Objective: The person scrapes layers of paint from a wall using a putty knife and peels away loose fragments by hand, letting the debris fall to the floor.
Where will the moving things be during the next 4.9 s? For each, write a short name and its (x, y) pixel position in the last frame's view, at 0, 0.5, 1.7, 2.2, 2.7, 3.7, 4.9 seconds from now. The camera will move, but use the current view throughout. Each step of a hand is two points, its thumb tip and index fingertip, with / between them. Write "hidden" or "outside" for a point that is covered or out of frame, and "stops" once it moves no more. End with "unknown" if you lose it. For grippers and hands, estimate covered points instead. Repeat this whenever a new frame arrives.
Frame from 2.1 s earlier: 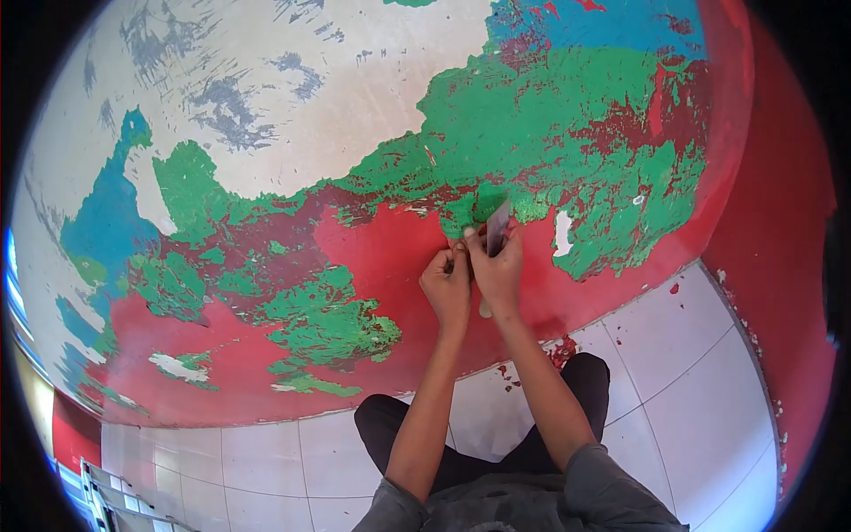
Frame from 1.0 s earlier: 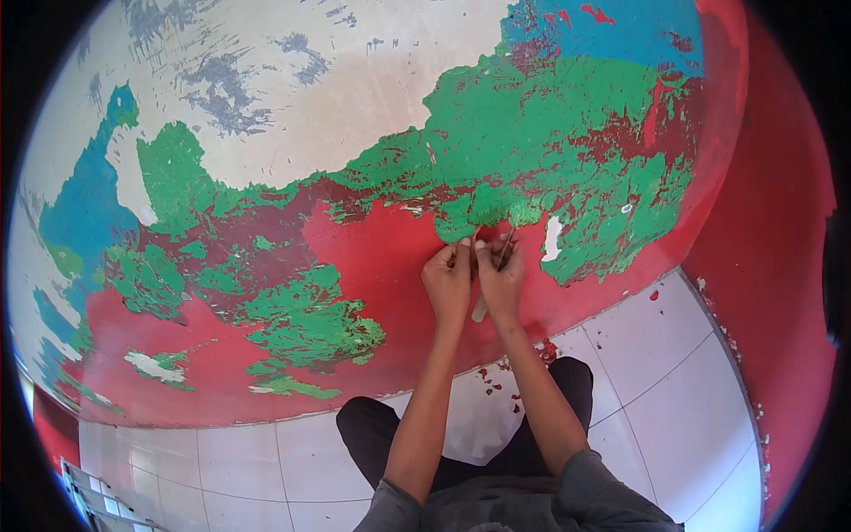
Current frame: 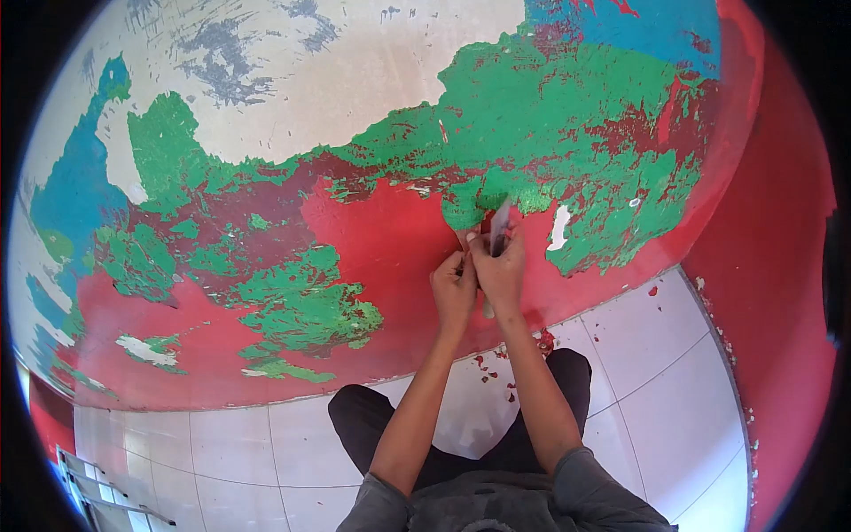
metal putty knife: (499, 237) (493, 286) (542, 286) (535, 289) (529, 309) (564, 266) (572, 227)
left hand: (470, 253)/(472, 270) (466, 296)/(464, 306) (522, 272)/(510, 256) (522, 215)/(523, 207) (521, 217)/(520, 216) (540, 227)/(548, 213) (539, 232)/(548, 218)
right hand: (476, 234)/(494, 225) (471, 283)/(486, 276) (537, 301)/(541, 289) (533, 298)/(535, 291) (526, 321)/(528, 316) (569, 273)/(571, 262) (571, 232)/(583, 215)

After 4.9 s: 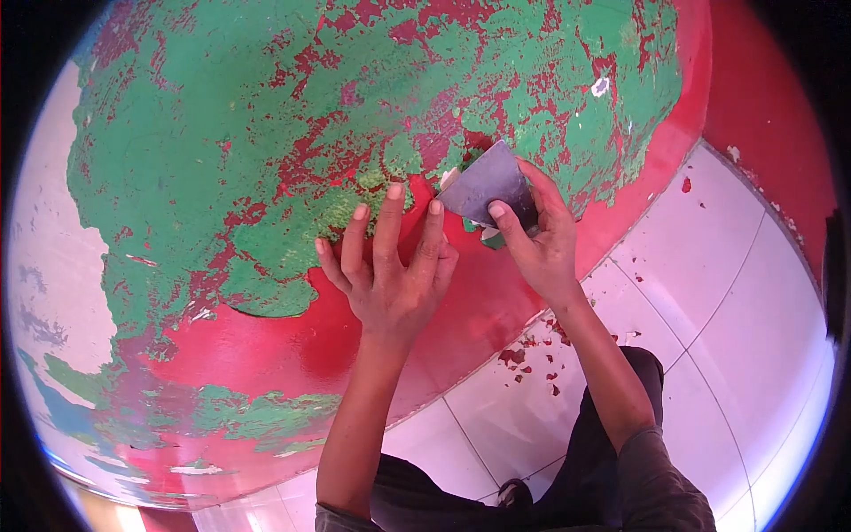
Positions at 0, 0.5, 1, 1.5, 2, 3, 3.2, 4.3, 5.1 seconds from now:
metal putty knife: (496, 193) (493, 184) (489, 189) (499, 181) (483, 184) (487, 184) (488, 185) (531, 166) (558, 164)
left hand: (435, 235)/(435, 207) (435, 233)/(419, 191) (434, 234)/(426, 197) (438, 234)/(416, 192) (439, 233)/(421, 189) (438, 233)/(427, 195) (439, 233)/(426, 197) (423, 198)/(410, 203) (425, 191)/(406, 195)
right hand: (495, 205)/(508, 160) (498, 196)/(516, 155) (490, 204)/(505, 165) (502, 195)/(520, 157) (486, 201)/(505, 158) (493, 200)/(513, 156) (493, 200)/(513, 157) (531, 180)/(554, 141) (558, 182)/(584, 142)

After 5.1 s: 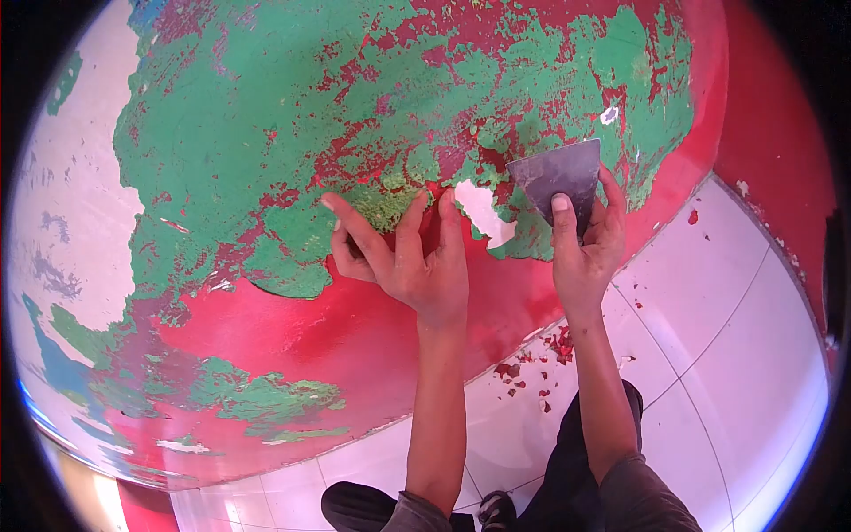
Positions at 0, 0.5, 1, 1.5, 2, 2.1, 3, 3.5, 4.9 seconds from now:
metal putty knife: (561, 184) (575, 183) (559, 187) (522, 192) (470, 140) (465, 143) (461, 146) stops
left hand: (441, 197)/(423, 199) (431, 195)/(427, 200) (415, 206)/(403, 201) (410, 200)/(406, 184) (424, 192)/(397, 165) (427, 191)/(392, 164) (429, 189)/(388, 161) (414, 187)/(393, 158) (415, 203)/(405, 179)
right hand: (559, 199)/(586, 165) (574, 198)/(602, 165) (560, 203)/(585, 166) (522, 202)/(543, 163) (485, 152)/(452, 105) (484, 150)/(443, 111) (491, 148)/(444, 113) (485, 145)/(441, 114) (484, 143)/(439, 110)

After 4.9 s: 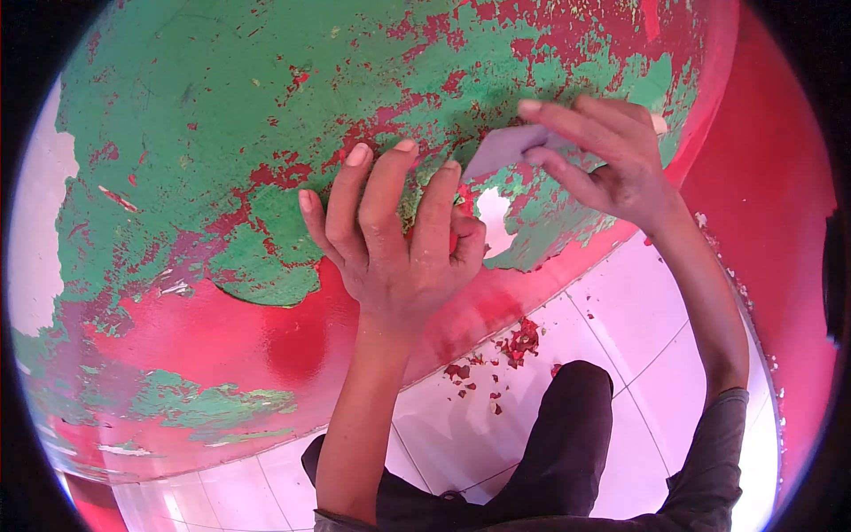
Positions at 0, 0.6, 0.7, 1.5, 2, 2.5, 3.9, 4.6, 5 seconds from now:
metal putty knife: (519, 148) (529, 212) (514, 209) (524, 194) (532, 219) (532, 232) (518, 211) (507, 238) (515, 199)
left hand: (444, 206)/(442, 177) (425, 218)/(443, 211) (419, 226)/(439, 211) (405, 252)/(426, 227) (442, 230)/(447, 211) (444, 228)/(446, 216) (447, 237)/(437, 252) (441, 239)/(438, 238) (437, 237)/(442, 232)
right hand: (539, 156)/(516, 109) (477, 231)/(523, 188) (461, 224)/(514, 187) (469, 206)/(517, 184) (476, 225)/(519, 201) (471, 230)/(517, 210) (470, 215)/(527, 181) (460, 253)/(499, 207) (465, 209)/(516, 177)

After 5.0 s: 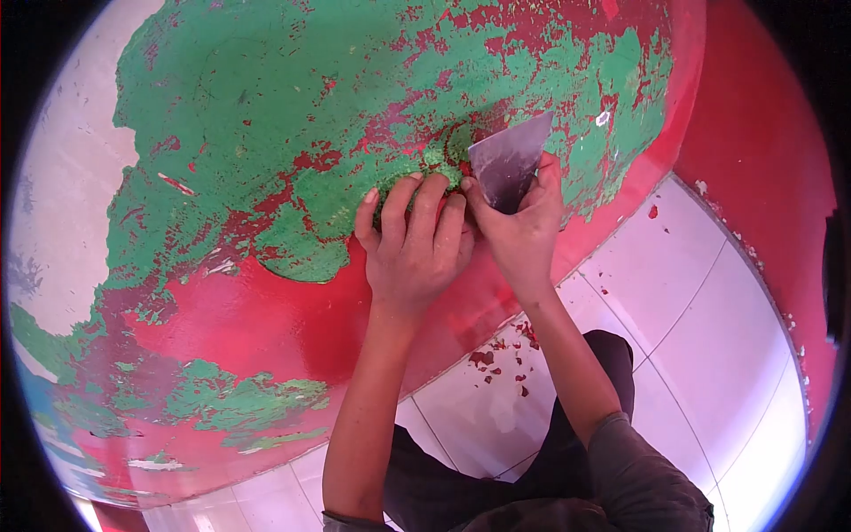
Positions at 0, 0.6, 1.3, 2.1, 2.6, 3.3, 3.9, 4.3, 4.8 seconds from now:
metal putty knife: (508, 169) (526, 210) (502, 186) (535, 207) (511, 196) (507, 193) (535, 210) (521, 187) (516, 189)
left hand: (447, 210)/(450, 204) (447, 217)/(448, 213) (453, 205)/(443, 199) (463, 199)/(456, 195) (449, 203)/(451, 203) (456, 215)/(455, 207) (455, 203)/(454, 186) (465, 196)/(450, 177) unknown
right hand: (468, 182)/(507, 151) (489, 208)/(511, 172) (468, 201)/(502, 163) (501, 225)/(530, 190) (473, 203)/(506, 176) (470, 212)/(498, 172) (510, 225)/(546, 186) (516, 198)/(533, 164) (513, 198)/(527, 167)

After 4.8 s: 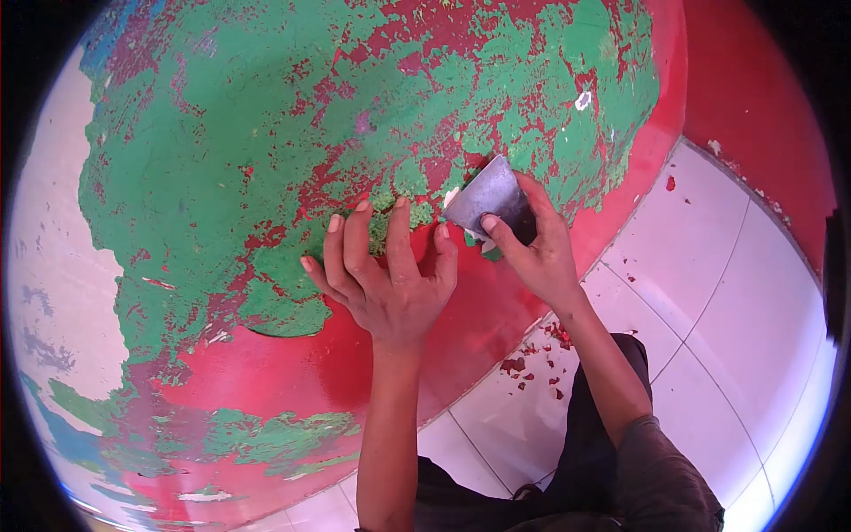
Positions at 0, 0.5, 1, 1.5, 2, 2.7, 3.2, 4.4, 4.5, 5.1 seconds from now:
metal putty knife: (492, 206) (488, 210) (504, 207) (491, 199) (482, 185) (483, 184) (505, 184) (521, 229) (534, 247) (549, 304)
right hand: (488, 217)/(502, 179) (481, 222)/(495, 184) (495, 217)/(512, 176) (484, 208)/(495, 165) (484, 198)/(472, 155) (487, 201)/(470, 157) (497, 196)/(494, 148) (478, 253)/(511, 195) (493, 262)/(524, 223) (528, 319)/(545, 288)

